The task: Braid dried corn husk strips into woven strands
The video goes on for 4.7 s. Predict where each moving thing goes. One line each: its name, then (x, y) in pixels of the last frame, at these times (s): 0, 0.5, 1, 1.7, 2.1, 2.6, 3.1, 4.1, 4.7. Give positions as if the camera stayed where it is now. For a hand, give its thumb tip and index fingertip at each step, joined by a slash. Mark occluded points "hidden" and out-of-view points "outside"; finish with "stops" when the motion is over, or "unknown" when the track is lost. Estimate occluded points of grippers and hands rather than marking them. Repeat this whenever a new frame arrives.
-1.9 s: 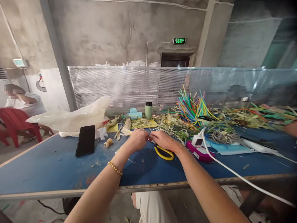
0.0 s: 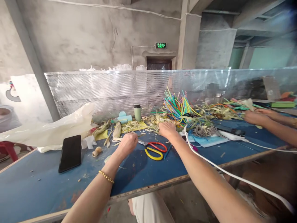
pale corn husk braid with loose ends: (119, 141) (120, 141) (118, 141) (137, 140) (135, 134) (121, 132) (140, 127) (142, 122) (124, 103)
tangle of thin green husk strips: (166, 132) (164, 132) (157, 129) (153, 132) (151, 127) (155, 122) (154, 119) (158, 120) (162, 126)
left hand: (136, 137)/(136, 143) (138, 139)/(138, 144) (134, 136)/(136, 141) (149, 122)/(150, 125) (145, 119)/(146, 121) (134, 114)/(134, 115) (149, 114)/(150, 115) (153, 112)/(152, 114) (122, 88)/(122, 89)

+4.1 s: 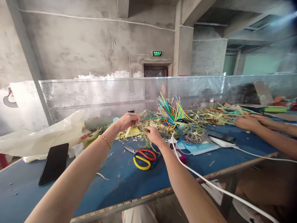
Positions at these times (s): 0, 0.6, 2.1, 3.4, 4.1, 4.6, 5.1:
pale corn husk braid with loose ends: (129, 129) (109, 111) (132, 125) (115, 149) (121, 130) (126, 134) (126, 130)
tangle of thin green husk strips: (144, 126) (152, 132) (156, 135) stops
left hand: (140, 119)/(139, 121) (108, 96)/(107, 97) (130, 125)/(131, 128) (125, 133)/(124, 135) (120, 133)/(122, 137) (124, 134)/(125, 138) (123, 133)/(125, 137)
right hand: (145, 132)/(142, 132) (151, 136)/(151, 134) (139, 126)/(138, 128) (136, 131)/(137, 131) (138, 141)/(135, 143) (127, 138)/(127, 141) (134, 139)/(128, 132)

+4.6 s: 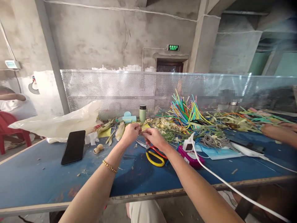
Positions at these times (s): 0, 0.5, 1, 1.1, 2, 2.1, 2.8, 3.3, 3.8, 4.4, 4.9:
pale corn husk braid with loose ends: (141, 129) (141, 125) (129, 120) (130, 120) (143, 130) (144, 130) (141, 128) (147, 133) (138, 130) (145, 128) (144, 127)
left hand: (139, 128)/(140, 133) (138, 128)/(140, 132) (125, 122)/(128, 126) (127, 123)/(130, 127) (144, 132)/(141, 139) (144, 132)/(142, 138) (138, 130)/(138, 135) (147, 139)/(148, 143) (135, 127)/(136, 133) (145, 130)/(142, 136) (143, 129)/(139, 135)
right hand: (142, 134)/(141, 136) (149, 135)/(143, 127) (149, 132)/(149, 137) (155, 135)/(154, 137) (143, 129)/(146, 132) (144, 129)/(147, 132) (145, 129)/(147, 132) (148, 131)/(149, 134) (141, 133)/(141, 138) (145, 126)/(147, 130) (144, 127)/(144, 129)

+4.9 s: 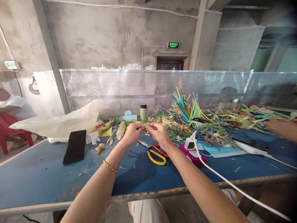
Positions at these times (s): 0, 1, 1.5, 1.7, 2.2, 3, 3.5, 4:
pale corn husk braid with loose ends: (145, 126) (145, 126) (146, 126) (142, 126) (141, 127) (143, 129) (143, 129) (140, 130)
left hand: (145, 128)/(141, 134) (146, 127)/(143, 134) (147, 128)/(146, 134) (145, 125)/(144, 130) (139, 126)/(141, 129) (144, 127)/(145, 131) (141, 130)/(141, 136) (139, 125)/(141, 129)
right hand: (145, 126)/(146, 128) (146, 125)/(146, 126) (147, 125)/(147, 127) (150, 124)/(149, 128) (145, 131)/(143, 133) (144, 133)/(146, 135) (146, 129)/(144, 132) (141, 136)/(140, 140)

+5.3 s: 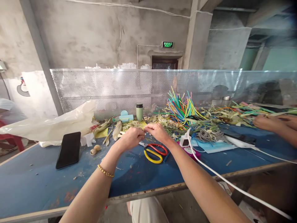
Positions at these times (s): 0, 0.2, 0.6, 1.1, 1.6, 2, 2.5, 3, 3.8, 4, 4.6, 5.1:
pale corn husk braid with loose ends: (143, 131) (141, 128) (137, 129) (141, 127) (136, 131) (142, 126) (139, 127) (139, 129) (138, 130) (140, 126) (133, 146) (133, 146)
left hand: (141, 136)/(143, 142) (141, 129)/(142, 135) (136, 125)/(138, 128) (140, 128)/(143, 129) (141, 125)/(141, 127) (143, 127)/(144, 129) (138, 126)/(140, 129) (139, 127)/(141, 129) (140, 126)/(141, 127) (139, 127)/(142, 125) (145, 129)/(145, 130) (141, 125)/(140, 131)
right hand: (143, 129)/(144, 133) (141, 130)/(141, 136) (139, 132)/(138, 135) (142, 125)/(145, 129) (146, 123)/(145, 123) (142, 124)/(145, 130) (142, 129)/(140, 131) (145, 130)/(142, 133) (139, 129)/(141, 133) (141, 127)/(142, 130) (143, 124)/(144, 126) (143, 126)/(145, 126)

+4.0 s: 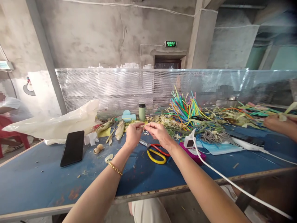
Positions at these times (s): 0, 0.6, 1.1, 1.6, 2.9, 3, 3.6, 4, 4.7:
pale corn husk braid with loose ends: (143, 126) (136, 146) (136, 146) (132, 145) (135, 148) (135, 148) (137, 150) (142, 148) (137, 148)
left hand: (143, 128)/(145, 125) (148, 129)/(149, 131) (144, 125)/(143, 131) (135, 126)/(136, 130) (147, 135)/(146, 138) (146, 135)/(145, 137) (146, 132)/(146, 134) (144, 132)/(145, 131) (143, 133)/(144, 133)
right hand: (145, 127)/(145, 130) (147, 124)/(147, 126) (147, 126)/(148, 127) (149, 141)/(150, 142) (148, 134)/(148, 136) (147, 135)/(146, 137) (147, 136)/(143, 134) (144, 134)/(145, 135) (144, 133)/(148, 135)

